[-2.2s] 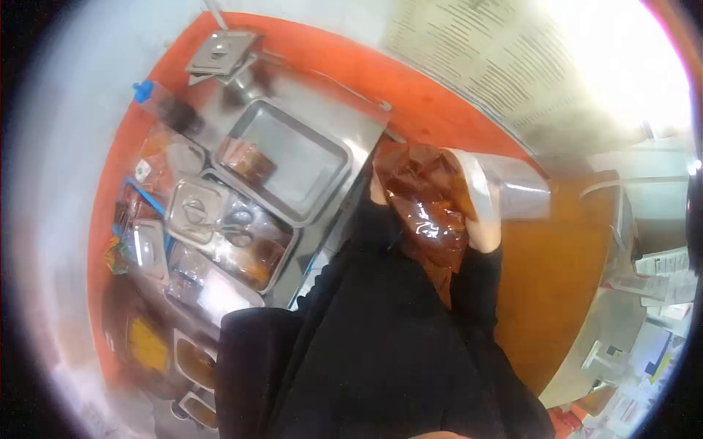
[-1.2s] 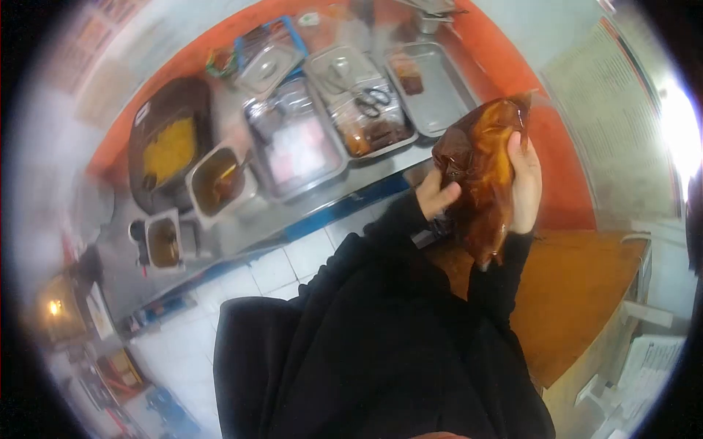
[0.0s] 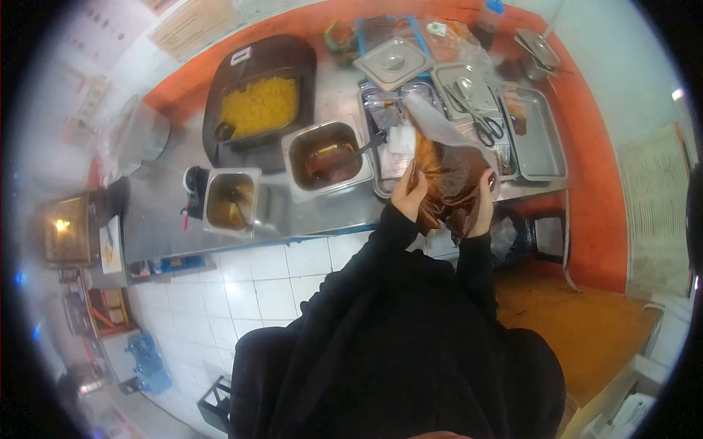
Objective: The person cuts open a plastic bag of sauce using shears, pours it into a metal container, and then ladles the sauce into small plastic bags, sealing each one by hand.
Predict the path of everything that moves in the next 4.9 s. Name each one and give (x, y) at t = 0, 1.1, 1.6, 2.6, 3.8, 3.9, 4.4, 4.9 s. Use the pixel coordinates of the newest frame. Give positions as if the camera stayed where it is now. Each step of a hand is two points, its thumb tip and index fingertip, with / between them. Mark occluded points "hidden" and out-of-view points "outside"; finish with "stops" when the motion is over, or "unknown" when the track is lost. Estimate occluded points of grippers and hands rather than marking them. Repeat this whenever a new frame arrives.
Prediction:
large plastic sauce bag: (450, 176) (449, 166) (493, 179) (457, 216) (481, 180) (473, 174) (467, 134) (471, 131)
left hand: (425, 175)/(418, 145) (443, 148)/(437, 121) (474, 195)/(480, 177) (430, 170)/(437, 166) (465, 173)/(461, 157) (460, 162)/(458, 150) (449, 122)/(448, 114) (443, 106)/(453, 114)
right hand: (487, 170)/(460, 161) (497, 177)/(451, 159) (509, 189)/(507, 173) (490, 232)/(471, 214) (512, 187)/(512, 177) (503, 178)/(498, 169) (498, 135)/(491, 125) (505, 129)/(500, 120)

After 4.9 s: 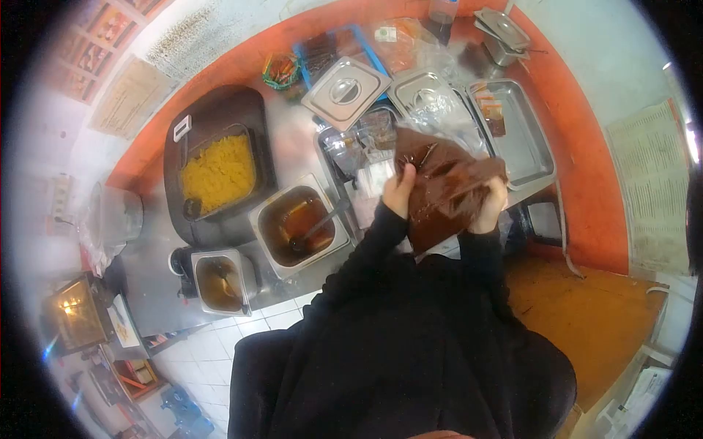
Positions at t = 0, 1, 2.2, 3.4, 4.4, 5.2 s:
large plastic sauce bag: (445, 184) (423, 173) (427, 216) (416, 177) (414, 195) (408, 196)
black-handled shears: (455, 140) (455, 140) (455, 140) (448, 130) (468, 193) (458, 190)
left hand: (407, 162)/(422, 160) (423, 173)/(420, 149) (366, 165)/(378, 161) (420, 169)/(407, 162) (421, 180)/(415, 172) (412, 169)/(410, 163)
right hand: (484, 174)/(478, 163) (461, 224)/(460, 211) (514, 205)/(517, 199) (461, 151)/(467, 134) (478, 217)/(488, 187) (478, 203)/(478, 179)

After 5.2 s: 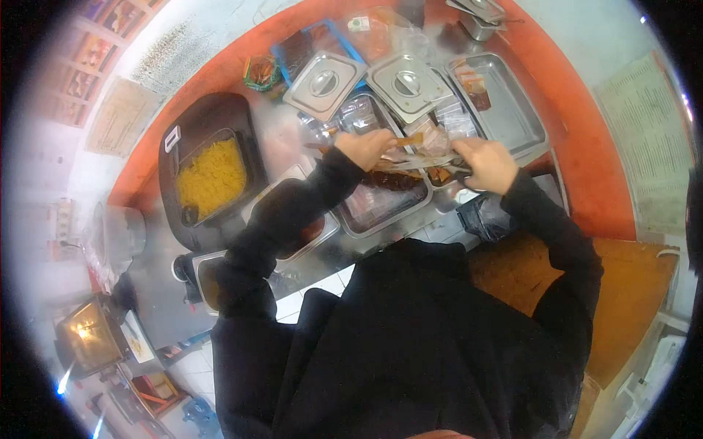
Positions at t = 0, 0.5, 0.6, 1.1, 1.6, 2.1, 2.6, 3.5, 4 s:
large plastic sauce bag: (390, 173) (382, 166) (381, 168) (373, 161) (382, 158) (318, 285) (281, 332) (268, 301) (249, 294)
black-handled shears: (442, 162) (416, 88) (412, 91) (424, 97) stops
left hand: (391, 147)/(387, 141) (377, 135)/(378, 127) (373, 139)/(376, 130) (362, 129)/(361, 126) (340, 140)/(344, 134) (277, 290)/(262, 297) (229, 327)/(236, 329) (237, 229)/(239, 242) (240, 207)/(237, 219)
right hand: (464, 173)/(460, 149) (430, 102)/(429, 83) (427, 103)/(426, 86) (400, 185)/(402, 161) (425, 149)/(426, 144) (344, 204)/(345, 193) (296, 289)/(282, 284) (298, 268)/(283, 285) (290, 279)/(274, 292)

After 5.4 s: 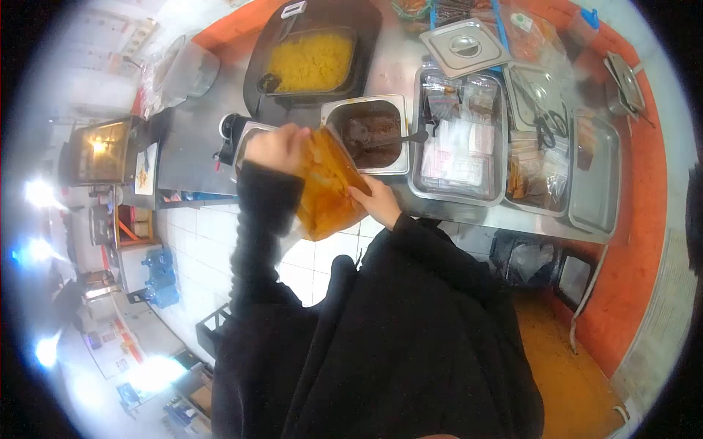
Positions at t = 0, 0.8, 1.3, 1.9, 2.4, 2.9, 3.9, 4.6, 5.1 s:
large plastic sauce bag: (325, 187) (556, 272) (553, 281) hidden hidden hidden hidden hidden hidden
small clear plastic bag: hidden hidden hidden hidden hidden (476, 140) (482, 156) (492, 218) (488, 262)
left hand: (307, 128)/(294, 138) (551, 290)/(558, 274) (471, 254)/(477, 230) (437, 247)/(448, 234) (358, 183)/(372, 171) (440, 149)/(454, 149) (480, 155)/(476, 154) (493, 222)/(490, 216) (487, 264)/(486, 261)
right hand: (351, 188)/(352, 179) (527, 270)/(536, 273) (539, 283)/(539, 298) (533, 231)/(527, 226) (470, 148)/(468, 145) (473, 145)/(473, 141) (497, 150)/(499, 145) (495, 228)/(499, 219) (488, 266)/(488, 262)

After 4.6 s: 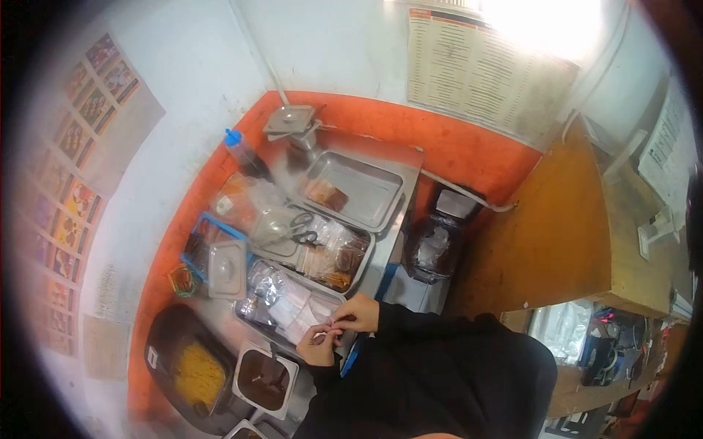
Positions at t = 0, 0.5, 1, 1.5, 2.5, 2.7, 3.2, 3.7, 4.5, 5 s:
black sauce ladle: (272, 353) (272, 353) (272, 353) (272, 353) (272, 353) (270, 362) (284, 357) (266, 365) (287, 371) (282, 367)
small clear plastic bag: (332, 328) (370, 335) (387, 327) (385, 349) (278, 416) outside outside outside outside outside
left hand: (336, 328)/(331, 328) (370, 338)/(370, 336) (393, 329)/(388, 335) (386, 353)/(382, 350) (289, 414)/(266, 418) (279, 434)/outside outside outside outside outside
right hand: (337, 330)/(334, 323) (373, 336)/(374, 333) (392, 326)/(394, 322) (389, 342)/(384, 340) (273, 407)/(262, 405) (266, 373)/(257, 369) (279, 368)/(276, 365) (258, 377)/(257, 372) (274, 383)/(276, 379) (272, 382)/(274, 376)

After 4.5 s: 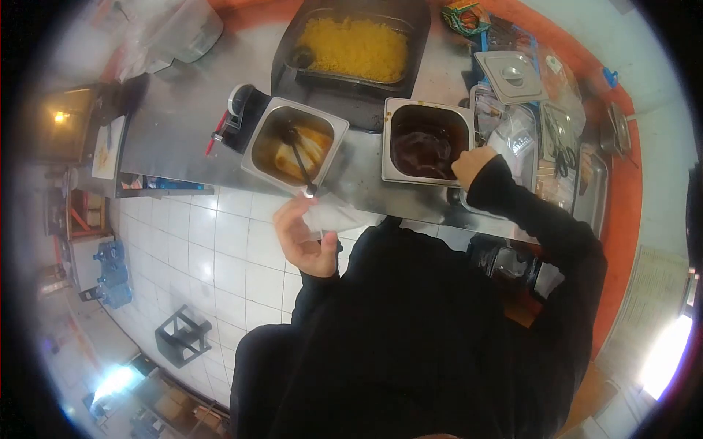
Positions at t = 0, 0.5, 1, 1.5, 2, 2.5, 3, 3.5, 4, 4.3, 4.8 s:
black sauce ladle: (445, 170) (447, 162) (448, 159) (450, 153) (450, 146) (443, 159) (443, 150) (475, 130) (525, 80) (483, 90) (475, 96)
small clear plastic bag: (330, 217) (287, 236) (302, 224) (308, 222) (301, 221) (302, 214) (286, 173) (381, 103) (420, 108) (430, 99) (426, 102)
left hand: (338, 232)/(304, 204) (307, 247)/(260, 227) (312, 230)/(256, 210) (319, 229)/(266, 205) (322, 222)/(265, 204) (320, 216)/(264, 196) (317, 176)/(250, 147) (403, 111)/(374, 70) (438, 120)/(418, 85) (449, 115)/(430, 81) (450, 114)/(424, 85)
right hand: (463, 172)/(464, 171) (463, 168)/(466, 168) (461, 163)/(464, 165) (465, 158)/(467, 159) (463, 140)/(454, 134) (455, 165)/(450, 156) (465, 164)/(462, 154) (507, 166)/(505, 150) (570, 147)/(564, 126) (533, 138)/(530, 119) (524, 140)/(523, 123)

